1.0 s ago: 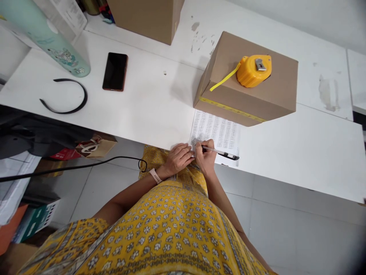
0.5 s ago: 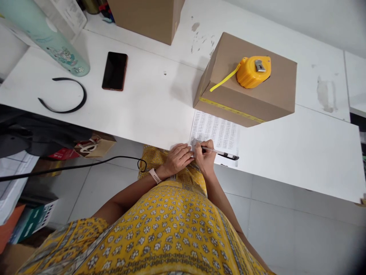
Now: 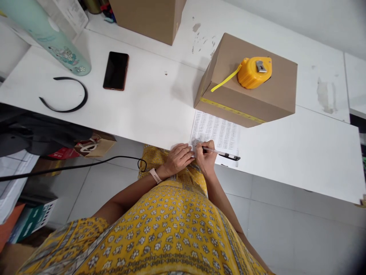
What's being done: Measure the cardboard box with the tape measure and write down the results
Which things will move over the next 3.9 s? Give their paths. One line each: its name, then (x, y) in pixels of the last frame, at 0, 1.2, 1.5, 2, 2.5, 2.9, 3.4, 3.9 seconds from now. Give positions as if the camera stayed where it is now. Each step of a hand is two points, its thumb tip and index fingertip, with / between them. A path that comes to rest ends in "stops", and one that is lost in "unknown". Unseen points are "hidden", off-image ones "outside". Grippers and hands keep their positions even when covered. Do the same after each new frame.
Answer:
yellow tape measure: (254, 73) (254, 73) (254, 73) (254, 73) (254, 73) (262, 69) (273, 86) (205, 32)
black and clear pen: (220, 153) (220, 153) (244, 166) (259, 153) (263, 152) stops
left hand: (194, 158)/(194, 154) (194, 158)/(194, 154) (194, 158)/(194, 154) (219, 111)/(218, 89) (245, 89)/(257, 46) (258, 90)/(267, 62) (304, 89)/(286, 64) (218, 8)/(205, 16)
right hand: (198, 144)/(201, 149) (199, 143)/(201, 149) (226, 144)/(226, 147) (261, 148)/(259, 138) (259, 149)/(255, 142) (270, 148)/(267, 141) (351, 81)/(287, 91) (328, 72)/(320, 90)

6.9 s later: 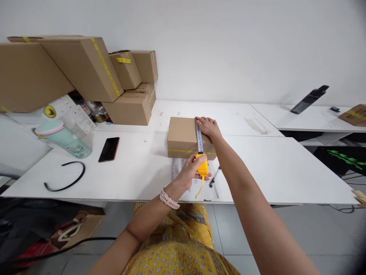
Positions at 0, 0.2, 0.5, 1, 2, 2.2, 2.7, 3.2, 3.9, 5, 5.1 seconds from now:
yellow tape measure: (201, 164) (201, 164) (201, 164) (200, 164) (163, 140) (184, 167) (189, 181) (192, 182) (181, 188) (160, 176) (156, 173)
cardboard box with yellow tape strip: (190, 137) (190, 137) (190, 137) (190, 137) (193, 136) (194, 133) (194, 131) (194, 131) (192, 144) (193, 138) (193, 138)
left hand: (210, 156)/(205, 159) (210, 156)/(205, 159) (210, 156)/(205, 159) (208, 157)/(205, 160) (168, 136)/(165, 131) (190, 165)/(187, 158) (195, 179)/(193, 172) (197, 184)/(194, 174) (186, 198)/(182, 179) (165, 185)/(157, 163) (160, 181)/(153, 161)
right hand: (199, 121)/(196, 118) (199, 121)/(196, 118) (199, 120)/(196, 119) (204, 114)/(201, 111) (214, 118)/(212, 121) (214, 116)/(207, 117) (211, 118)/(202, 112) (210, 118)/(201, 114) (199, 155)/(199, 147) (218, 168)/(223, 170) (218, 170)/(224, 168)

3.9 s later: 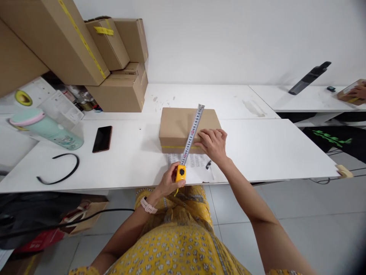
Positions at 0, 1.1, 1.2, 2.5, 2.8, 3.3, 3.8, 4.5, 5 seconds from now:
yellow tape measure: (181, 173) (159, 164) (154, 161) (150, 159) stops
black and clear pen: (209, 163) (209, 163) (211, 160) (185, 164) (183, 163) stops
cardboard box with yellow tape strip: (189, 130) (191, 122) stops
left hand: (186, 182)/(181, 165) (164, 171)/(155, 151) (159, 168)/(151, 149) (181, 172)/(174, 153) stops
right hand: (197, 140)/(197, 132) (216, 152)/(221, 154) (216, 154)/(222, 152) (182, 162)/(185, 164) (183, 162)/(187, 167) stops

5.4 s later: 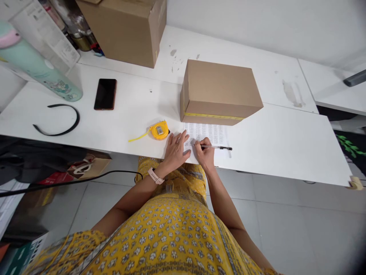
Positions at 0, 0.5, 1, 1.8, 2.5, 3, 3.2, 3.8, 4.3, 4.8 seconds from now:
yellow tape measure: (160, 130) (160, 130) (160, 130) (160, 130) (160, 130) (160, 130) (162, 131) (201, 149) (170, 87) (169, 73)
black and clear pen: (213, 147) (214, 145) (214, 145) (215, 145) (215, 145) (246, 153) (244, 154) (258, 158) stops
left hand: (188, 150)/(187, 130) (188, 150)/(187, 130) (188, 150)/(188, 130) (188, 150)/(188, 130) (188, 150)/(188, 130) (176, 144)/(178, 135) (168, 138)/(164, 123) (205, 159)/(202, 130) (181, 91)/(167, 65) (179, 72)/(171, 61)
right hand: (197, 141)/(201, 148) (197, 141)/(200, 147) (197, 141)/(201, 147) (198, 141)/(202, 147) (198, 141)/(202, 147) (241, 143)/(241, 141) (249, 147)/(245, 142) (215, 142)/(205, 143) (291, 71)/(282, 85) (254, 79)/(256, 87)

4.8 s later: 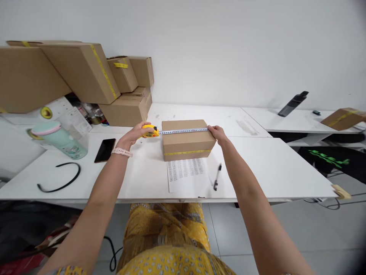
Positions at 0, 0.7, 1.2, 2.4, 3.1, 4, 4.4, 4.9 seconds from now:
yellow tape measure: (150, 131) (151, 130) (163, 150) (199, 159) (157, 154) (185, 177) (188, 178) (188, 179)
left hand: (155, 131)/(153, 125) (156, 129)/(156, 127) (171, 156)/(173, 151) (208, 148)/(199, 154) (164, 150)/(159, 148) (194, 173)/(189, 170) (196, 179)/(190, 172) (195, 179)/(189, 172)
right hand: (207, 126)/(211, 130) (206, 127)/(210, 132) (211, 115)/(212, 123) (186, 120)/(190, 123) (210, 133)/(209, 130) (203, 119)/(197, 111) (201, 120)/(194, 117) (202, 120)/(194, 118)

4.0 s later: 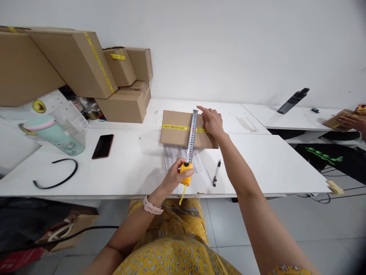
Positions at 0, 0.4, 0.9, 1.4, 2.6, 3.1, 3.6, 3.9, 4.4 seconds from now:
yellow tape measure: (186, 173) (188, 175) (188, 176) (188, 176) (174, 193) (175, 186) (146, 161) stops
printed paper sheet: (183, 160) (183, 160) (183, 160) (183, 160) (183, 160) (183, 160) (183, 160) (188, 164) (189, 166)
left hand: (195, 170)/(189, 166) (196, 176)/(190, 169) (195, 175)/(189, 168) (195, 176)/(190, 169) (178, 205)/(179, 186) (179, 198)/(177, 172) (152, 166)/(147, 152) (151, 162)/(148, 151) (190, 148)/(189, 132)
right hand: (204, 115)/(198, 107) (202, 116)/(194, 113) (203, 116)/(194, 113) (201, 116)/(195, 113) (231, 149)/(220, 145) (183, 180)/(182, 177) (199, 168)/(199, 161) (191, 170)/(189, 162) (188, 177)/(189, 167)

